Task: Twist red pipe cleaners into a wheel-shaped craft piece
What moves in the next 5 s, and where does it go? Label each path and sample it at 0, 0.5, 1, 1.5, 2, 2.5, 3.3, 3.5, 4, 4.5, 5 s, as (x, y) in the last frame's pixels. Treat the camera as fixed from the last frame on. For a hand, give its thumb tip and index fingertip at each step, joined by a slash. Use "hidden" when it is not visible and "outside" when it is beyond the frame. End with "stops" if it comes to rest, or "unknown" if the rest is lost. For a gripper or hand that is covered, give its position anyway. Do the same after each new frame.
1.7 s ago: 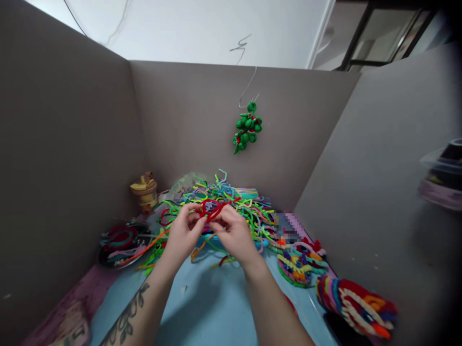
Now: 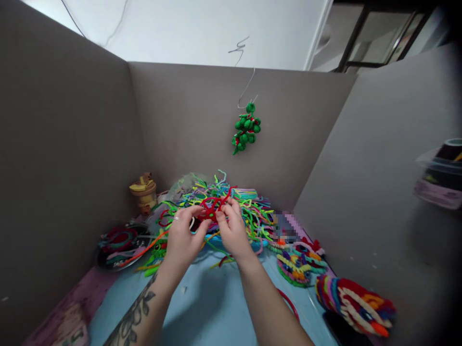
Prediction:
red pipe cleaner wheel: (210, 210) (208, 212) (206, 219) (206, 218) (209, 222) (207, 219) (203, 214) (204, 214) (200, 212) (205, 213) (206, 214)
left hand: (208, 221)/(204, 211) (209, 222)/(205, 211) (205, 227)/(203, 214) (203, 228)/(203, 214) (204, 233)/(206, 217) (206, 227)/(203, 213) (207, 222)/(199, 209) (207, 222)/(199, 209) (201, 215)/(190, 205) (206, 220)/(199, 207) (208, 226)/(205, 211)
right hand: (219, 212)/(215, 217) (214, 215)/(212, 220) (228, 212)/(221, 202) (226, 213)/(216, 209) (221, 218)/(212, 215) (215, 228)/(211, 210) (208, 223)/(208, 218) (212, 221)/(210, 220) (200, 253)/(192, 265) (215, 218)/(212, 215) (215, 219)/(210, 217)

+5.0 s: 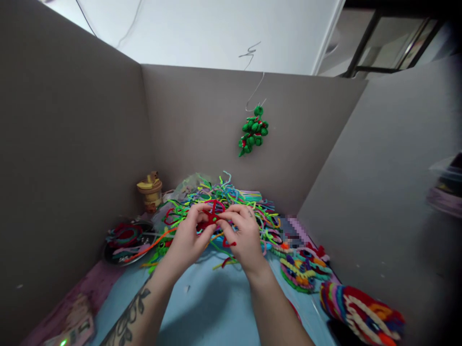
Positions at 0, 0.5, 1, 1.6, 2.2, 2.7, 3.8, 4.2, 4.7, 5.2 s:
red pipe cleaner wheel: (213, 214) (217, 216) (211, 215) (213, 222) (211, 223) (213, 226) (217, 213) (215, 219) (211, 208) (212, 209)
left hand: (214, 225)/(212, 211) (213, 229)/(220, 217) (210, 221)/(206, 208) (211, 228)/(212, 213) (206, 224)/(207, 205) (208, 237)/(216, 223) (218, 225)/(216, 219) (214, 220)/(214, 216) (211, 214)/(195, 195) (213, 218)/(197, 196)
right hand: (221, 220)/(216, 217) (223, 226)/(222, 229) (219, 231)/(210, 223) (220, 223)/(217, 226) (216, 231)/(215, 235) (214, 233)/(213, 232) (222, 214)/(225, 223) (222, 213)/(221, 218) (216, 219)/(214, 222) (216, 222)/(216, 226)

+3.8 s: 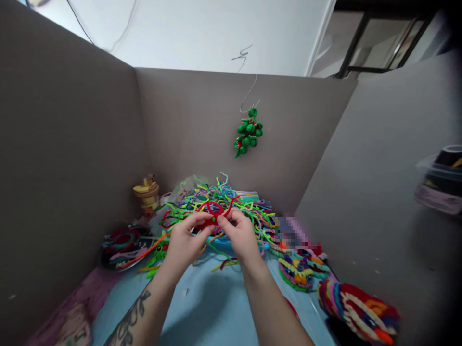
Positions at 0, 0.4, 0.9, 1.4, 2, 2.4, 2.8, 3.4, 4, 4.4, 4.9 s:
red pipe cleaner wheel: (214, 214) (212, 220) (207, 209) (209, 210) (212, 214) (214, 218) (204, 214) (206, 216) (211, 220) (206, 213) (208, 212)
left hand: (215, 226)/(213, 220) (211, 221)/(210, 218) (207, 215)/(191, 196) (210, 219)/(193, 197) (213, 221)/(209, 210) (218, 224)/(214, 214) (208, 221)/(206, 211) (209, 225)/(209, 214) (210, 226)/(210, 214) (205, 218)/(202, 206) (206, 217)/(202, 207)
right hand: (219, 215)/(222, 224) (219, 214)/(218, 219) (213, 220)/(211, 223) (212, 223)/(213, 227) (223, 214)/(223, 218) (223, 212)/(224, 218) (236, 212)/(231, 203) (235, 213)/(227, 210) (220, 222)/(220, 222) (218, 228)/(214, 221) (217, 217)/(217, 215)

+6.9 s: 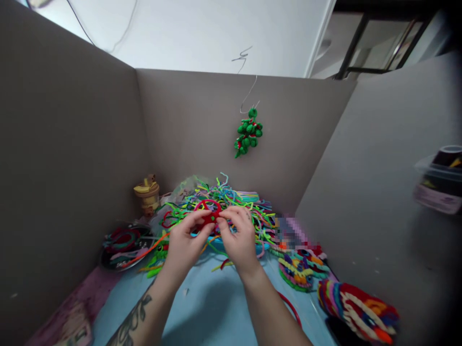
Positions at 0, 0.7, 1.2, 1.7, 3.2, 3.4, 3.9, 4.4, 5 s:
red pipe cleaner wheel: (209, 213) (213, 215) (213, 216) (213, 222) (218, 209) (218, 208) (214, 209) stops
left hand: (213, 225)/(211, 214) (216, 227)/(216, 217) (211, 217)/(206, 210) (215, 227)/(207, 214) (209, 222)/(207, 217) (218, 228)/(216, 223) (211, 223)/(213, 225) (211, 226)/(214, 226) (205, 222)/(207, 223)
right hand: (221, 218)/(217, 218) (224, 219)/(222, 223) (216, 232)/(209, 233) (228, 216)/(227, 221) unknown

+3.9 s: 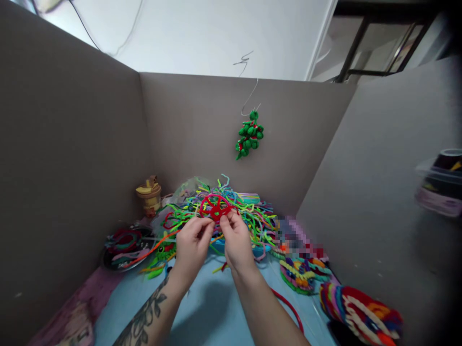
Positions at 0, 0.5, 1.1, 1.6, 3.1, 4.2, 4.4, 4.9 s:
right hand: (222, 214)/(218, 217) (221, 215)/(223, 215) (218, 217)/(222, 218) (219, 217)/(225, 217) (224, 216)/(227, 218) stops

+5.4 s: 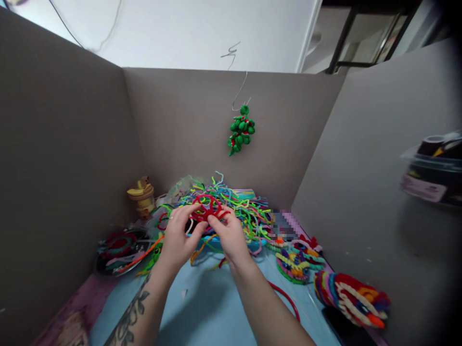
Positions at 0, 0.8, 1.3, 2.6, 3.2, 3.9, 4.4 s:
red pipe cleaner wheel: (206, 210) (204, 217) (200, 210) (202, 216) (203, 220) (201, 218) (198, 214)
left hand: (204, 223)/(202, 208) (211, 224)/(206, 207) (199, 216)/(194, 201) (209, 224)/(200, 206) (209, 227)/(202, 209) (205, 222)/(196, 207) (201, 218)/(192, 207)
right hand: (210, 215)/(211, 216) (212, 215)/(213, 218) (216, 217)/(215, 214) (215, 217)/(214, 219) (217, 218)/(213, 217) (201, 234)/(205, 229) (210, 224)/(208, 223)

